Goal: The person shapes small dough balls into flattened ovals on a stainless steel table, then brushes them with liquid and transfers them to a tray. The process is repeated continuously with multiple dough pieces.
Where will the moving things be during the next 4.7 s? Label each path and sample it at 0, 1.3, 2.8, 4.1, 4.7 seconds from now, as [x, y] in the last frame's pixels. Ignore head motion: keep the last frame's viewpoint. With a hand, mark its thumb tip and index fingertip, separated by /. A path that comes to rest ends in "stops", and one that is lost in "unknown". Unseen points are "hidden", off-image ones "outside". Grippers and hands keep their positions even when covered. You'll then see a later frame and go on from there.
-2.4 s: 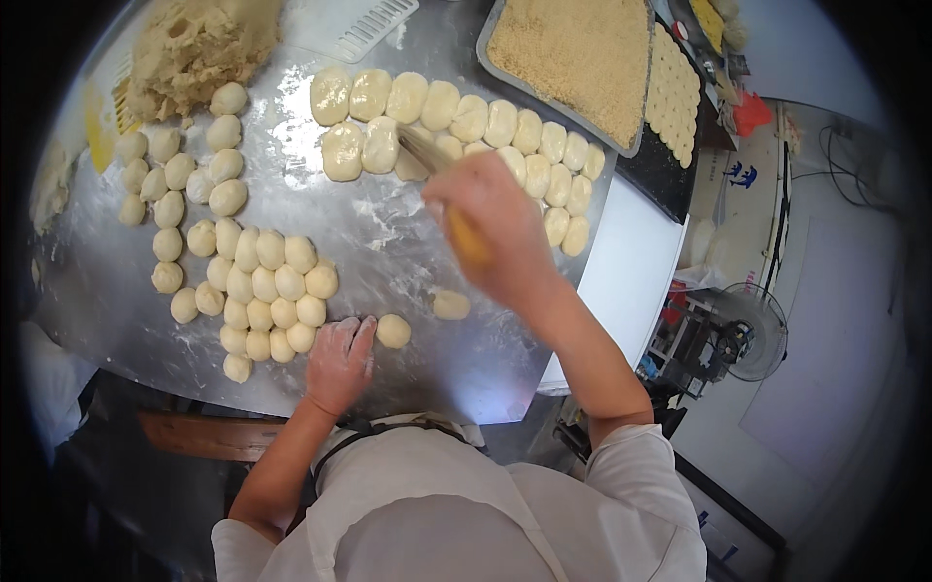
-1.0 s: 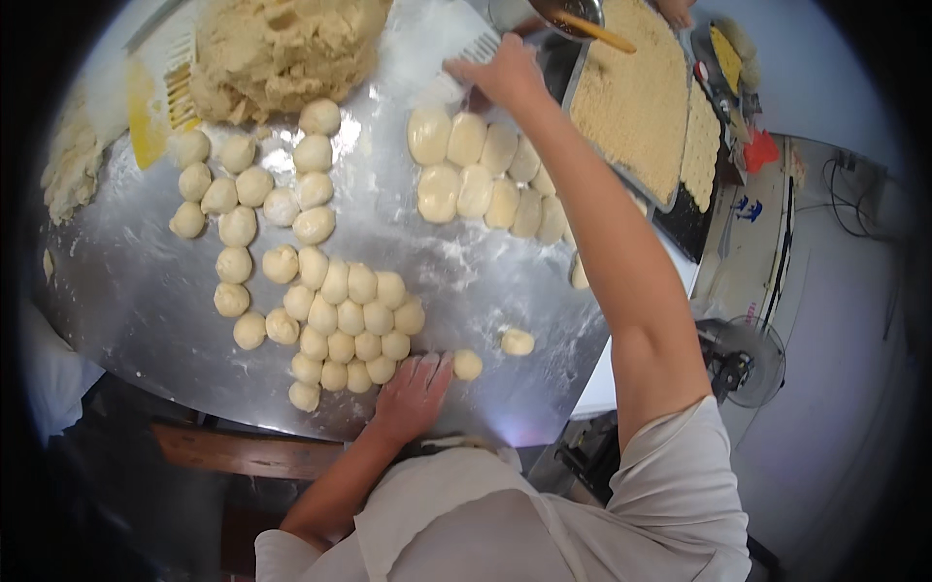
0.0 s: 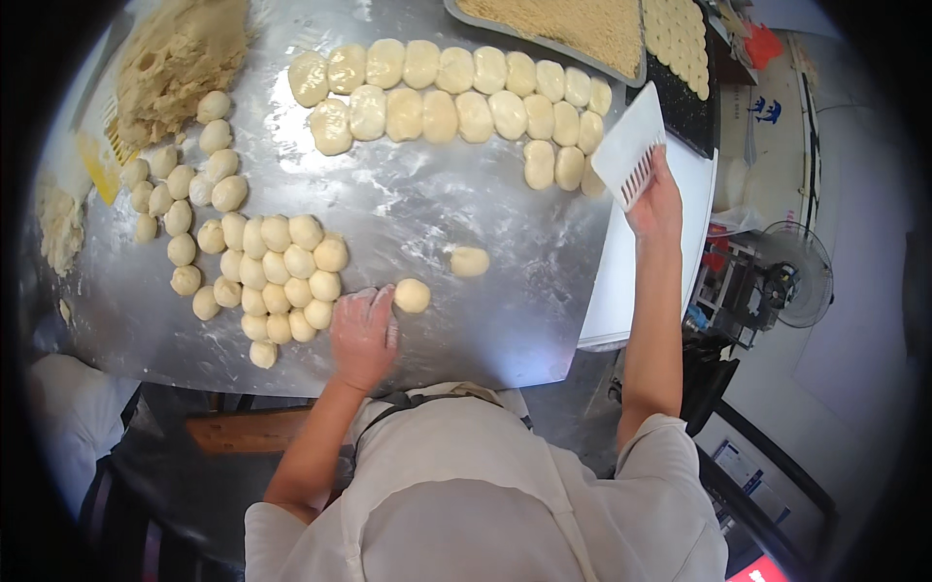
white slotted dough scraper: [629, 145] [597, 145] [589, 151] [654, 134] [594, 215]
batch of five flattened dough ovals: [575, 103] [548, 101] [601, 126] hidden hidden
left hand: [385, 318]/[389, 288] [362, 313]/[353, 290] [358, 320]/[356, 295] [360, 316]/[358, 291] [358, 303]/[360, 280]
right hand: [654, 147]/[637, 132] [600, 132]/[601, 131] [614, 152]/[600, 127] [668, 140]/[655, 128] [600, 197]/[591, 189]

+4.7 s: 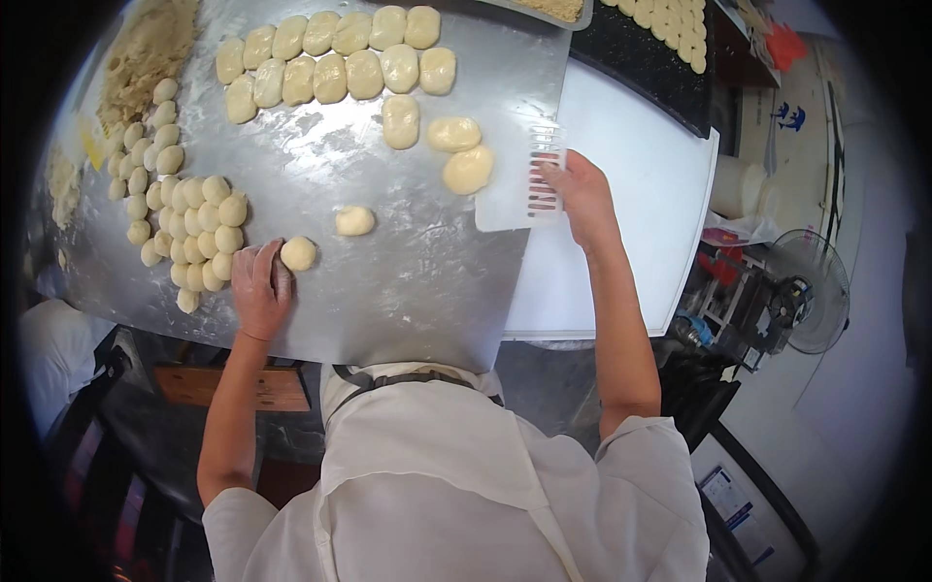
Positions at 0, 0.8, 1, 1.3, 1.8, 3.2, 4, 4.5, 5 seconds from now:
white slotted dough scraper: [520, 178] [428, 163] [444, 164] [517, 51] hidden [416, 65] [590, 9] [511, 33] [436, 68]
batch of three flattened dough ovals: [441, 141] [401, 145] [422, 140] [503, 23] outside hidden outside hidden hidden
batch of six flattened dough ovals: [393, 49] [393, 49] [393, 49] [393, 49] [393, 49] [398, 54] outside outside outside
left hand: [276, 262]/[276, 240] [367, 134]/[376, 111] [377, 127]/[390, 104] [428, 5]/outside [387, 110]/[398, 91] [329, 225]/[333, 201] [350, 188]/[358, 168] [344, 209]/[349, 183] [304, 196]/[308, 173]
right hand: [544, 164]/[536, 156] [456, 150]/[448, 138] [478, 149]/[466, 138] [555, 46]/[536, 36] outside [440, 42]/[428, 44] [633, 4]/outside outside [465, 52]/[462, 56]

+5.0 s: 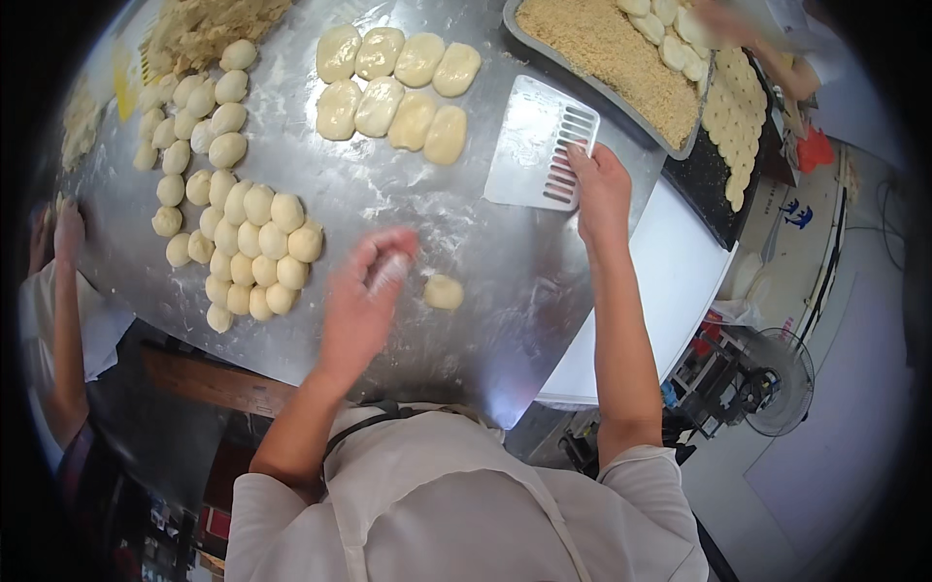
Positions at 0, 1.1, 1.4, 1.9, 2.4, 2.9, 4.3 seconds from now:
white slotted dough scraper: [540, 144] [474, 106] [530, 132] [628, 2] outside outside [722, 28]
batch of five flattened dough ovals: [421, 97] [466, 115] [529, 132] [638, 1] outside hidden outside
batch of three flattened dough ovals: [351, 71] [351, 71] [351, 71] [351, 71] [351, 71] [351, 71] [725, 16]
left hand: [394, 254]/[398, 225] [318, 129]/[304, 105] [310, 147]/[296, 117] [303, 152]/[292, 120] [305, 162]/[290, 130] [315, 143]/[293, 113] [363, 133]/[368, 109]
right hand: [575, 141]/[567, 140] [515, 101]/[495, 96] [575, 127]/[549, 107] [671, 22]/[651, 9] outside [735, 8]/outside [741, 44]/[734, 34]

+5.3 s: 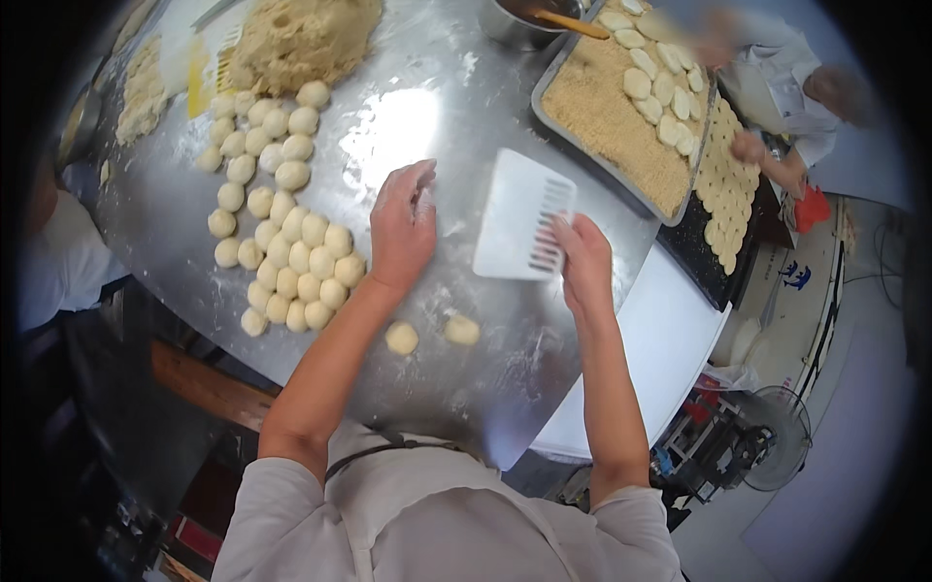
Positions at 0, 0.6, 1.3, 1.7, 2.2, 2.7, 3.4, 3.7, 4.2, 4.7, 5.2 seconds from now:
white slotted dough scraper: [524, 217] [422, 107] stops
small dough ball: [402, 338] [402, 338] [399, 324] [415, 347] [402, 361] [409, 362] [406, 360] [406, 359] [411, 361] [415, 340] [403, 363]
small dough ball: [462, 330] [462, 330] [478, 334] [488, 366] [468, 376] [472, 375] [466, 366] [464, 362] [482, 374] [482, 359] [478, 379]
left hand: [424, 191]/[432, 173] [371, 350]/[377, 333] [413, 339]/[414, 308] [415, 357]/[422, 326] [399, 363]/[400, 333] [407, 365]/[419, 341] [432, 316]/[438, 287] [425, 312]/[429, 283] [397, 364]/[403, 357] [409, 355]/[422, 323] [410, 317]/[414, 278]
right hand: [560, 213]/[551, 209] [530, 200]/[527, 186] [467, 336]/[478, 313] [477, 362]/[490, 344] [461, 373]/[471, 354] [466, 373]/[469, 362] [446, 326]/[460, 315] [457, 324]/[471, 311] [475, 379]/[485, 375] [464, 365]/[489, 346] [493, 348]/[512, 337]

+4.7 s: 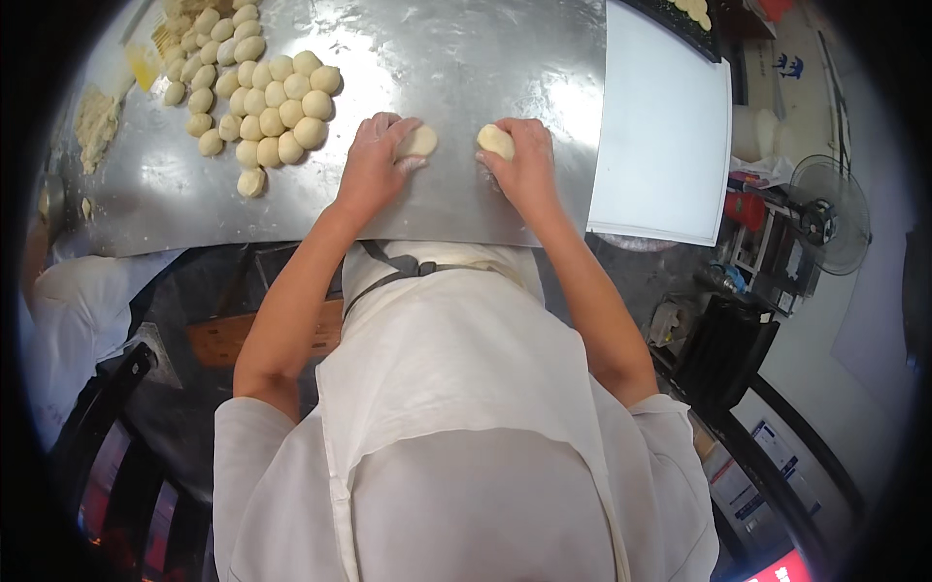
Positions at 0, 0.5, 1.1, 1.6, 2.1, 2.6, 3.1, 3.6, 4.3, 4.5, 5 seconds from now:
small dough ball: [418, 141] [413, 163] [413, 163] [416, 119] outside outside outside [472, 21] [465, 31] [466, 34] [469, 38]
small dough ball: [497, 141] [500, 158] [497, 159] [519, 105] outside stops
left hand: [421, 168]/[419, 125] [401, 112]/[389, 74] [399, 134]/[392, 107] [423, 122]/[412, 104] [469, 1]/outside [480, 8]/outside [468, 12]/outside [434, 38]/[428, 22] [409, 80]/[405, 55] [408, 88]/[408, 62] [413, 86]/[415, 58]
right hand: [482, 160]/[498, 129] [499, 115]/[514, 102] [496, 143]/[510, 134] [520, 101]/[530, 85] [552, 7]/outside [534, 4]/outside [491, 8]/outside [495, 46]/[465, 3] [449, 54]/[469, 9] [451, 47]/[469, 14] outside

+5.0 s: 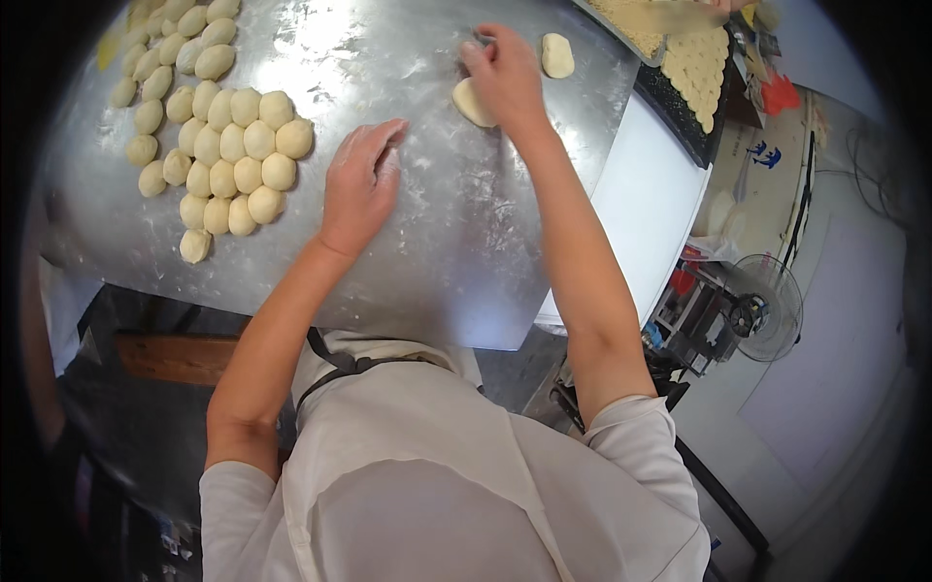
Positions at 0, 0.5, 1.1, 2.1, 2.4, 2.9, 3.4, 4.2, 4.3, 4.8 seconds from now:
small dough ball: [473, 102] [475, 116] [491, 107] [507, 36] [518, 39] stops
small dough ball: [294, 138] [294, 138] [294, 138] [294, 138] [294, 138] [294, 138] [320, 158] [347, 218] [354, 217] [392, 223]
small dough ball: [275, 109] [275, 109] [275, 109] [275, 109] [275, 109] [275, 109] [275, 109] [281, 99] [279, 92] [460, 217]
left hand: [394, 151]/[406, 118] [452, 111]/[456, 85] [479, 105]/[458, 92] [480, 42]/[465, 17] [476, 44]/[466, 15] [415, 187]/[427, 147] [350, 208]/[370, 173] [347, 238]/[345, 201] [352, 237]/[349, 198] [385, 231]/[396, 183]
right hand: [478, 47]/[487, 41] [500, 131]/[504, 115] [496, 104]/[494, 84] [539, 69]/[546, 55] [556, 59]/[561, 45] [539, 14]/outside [296, 113]/[295, 80] [282, 109]/[303, 82] [274, 100]/[294, 73] [474, 222]/[478, 189]

